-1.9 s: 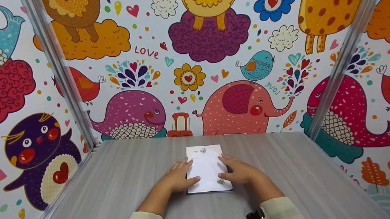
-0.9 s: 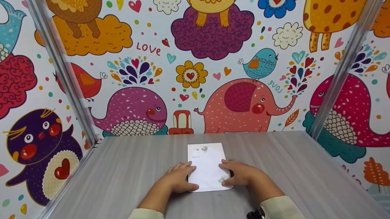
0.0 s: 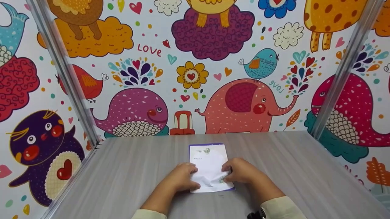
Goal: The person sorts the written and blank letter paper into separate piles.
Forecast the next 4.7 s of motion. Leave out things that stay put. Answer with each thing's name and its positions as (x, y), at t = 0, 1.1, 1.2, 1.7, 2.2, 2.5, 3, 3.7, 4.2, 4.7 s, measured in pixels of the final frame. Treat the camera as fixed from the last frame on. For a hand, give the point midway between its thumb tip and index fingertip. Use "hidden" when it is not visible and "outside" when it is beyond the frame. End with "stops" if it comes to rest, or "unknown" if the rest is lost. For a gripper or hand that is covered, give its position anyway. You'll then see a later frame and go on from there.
white floral letter paper with writing: (210, 168) (206, 160) (205, 159) (187, 160) (165, 167) (162, 169) stops
left hand: (199, 180) (186, 164) (185, 163) (166, 164) (146, 169) (143, 171) (140, 170) (166, 159) (192, 154) (205, 167)
right hand: (223, 180) (225, 159) (223, 159) (206, 159) (186, 165) (181, 169) (180, 169) (199, 158) (225, 155) (221, 168)

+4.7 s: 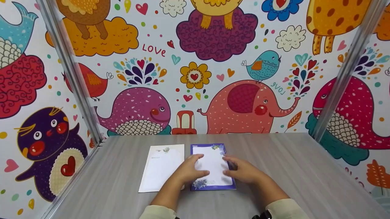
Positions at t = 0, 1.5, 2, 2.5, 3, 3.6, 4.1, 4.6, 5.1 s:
blank purple-bordered letter paper: (211, 166) (212, 166) (213, 165) (214, 166) (217, 165) (237, 162) (255, 164) (264, 170) (268, 168)
left hand: (206, 166) (205, 175) (193, 165) (194, 168) (196, 166) (217, 165) (235, 169) (246, 175) (240, 170)
right hand: (222, 167) (222, 174) (230, 164) (231, 166) (234, 165) (252, 160) (272, 163) (281, 165) (280, 159)

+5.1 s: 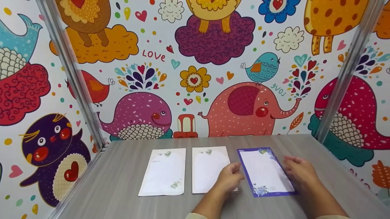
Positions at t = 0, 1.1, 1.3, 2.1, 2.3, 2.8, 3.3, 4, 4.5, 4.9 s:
blank white floral letter paper: (211, 168) (211, 168) (211, 168) (214, 170) (214, 170) (214, 171) (213, 171) (216, 171) (221, 167) (235, 164)
left hand: (242, 172) (194, 159) (195, 162) (206, 179) (205, 178) (203, 177) (203, 174) (194, 169) (200, 167) (214, 166)
right hand: (282, 161) (231, 152) (227, 159) (223, 181) (223, 180) (225, 179) (224, 173) (233, 167) (239, 163) (254, 162)

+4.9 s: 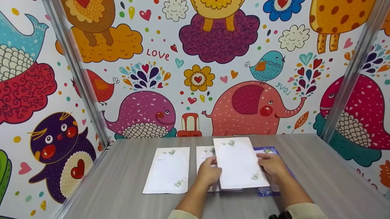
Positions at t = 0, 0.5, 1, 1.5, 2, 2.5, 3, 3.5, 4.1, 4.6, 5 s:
blank white floral letter paper: (239, 163) (264, 166) (271, 172) stops
white floral letter paper with writing: (205, 155) (205, 155) (205, 155) (205, 155) (205, 155) (205, 155) (205, 155) (205, 155) (221, 169) stops
left hand: (218, 165) (243, 170) (251, 176) (252, 176) (238, 166) (212, 159) (201, 163) (206, 177) (204, 176) (201, 173) (197, 169)
right hand: (258, 161) (283, 164) (289, 165) (289, 161) (273, 157) (249, 154) (229, 156) (228, 178) (228, 179) (229, 173) (235, 168)

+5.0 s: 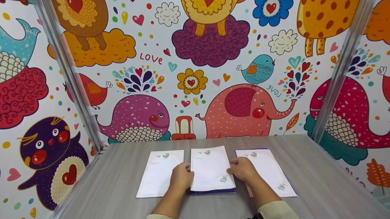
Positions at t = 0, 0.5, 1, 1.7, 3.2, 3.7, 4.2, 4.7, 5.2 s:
white floral letter paper with writing: (211, 168) (207, 163) (187, 165) (166, 172) (157, 176) stops
purple-bordered letter paper with writing: (213, 191) (213, 191) (213, 191) (213, 191) (213, 191) (213, 191) (213, 191) (211, 170) (211, 170)
left hand: (191, 171) (186, 168) (167, 169) (146, 174) (184, 162) (199, 165) (204, 179) stops
right hand: (229, 169) (226, 165) (207, 168) (187, 174) (217, 162) (228, 162) (223, 177) (224, 181) (225, 180)

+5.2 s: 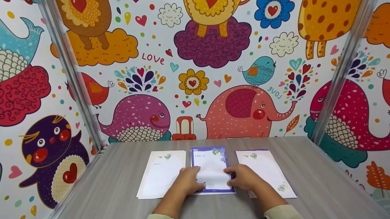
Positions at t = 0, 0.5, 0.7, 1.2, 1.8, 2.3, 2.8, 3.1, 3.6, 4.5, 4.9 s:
purple-bordered letter paper with writing: (211, 170) (212, 172) (213, 170) (214, 170) (204, 164) (184, 169) (164, 172) stops
left hand: (204, 179) (202, 178) (197, 172) (194, 172) (183, 165) (165, 167) (145, 172) (143, 174) (150, 169) (200, 165) (203, 177)
right hand: (225, 181) (226, 174) (230, 169) (233, 172) (223, 166) (203, 168) (185, 174) (184, 176) (192, 169) (225, 166) (223, 178)

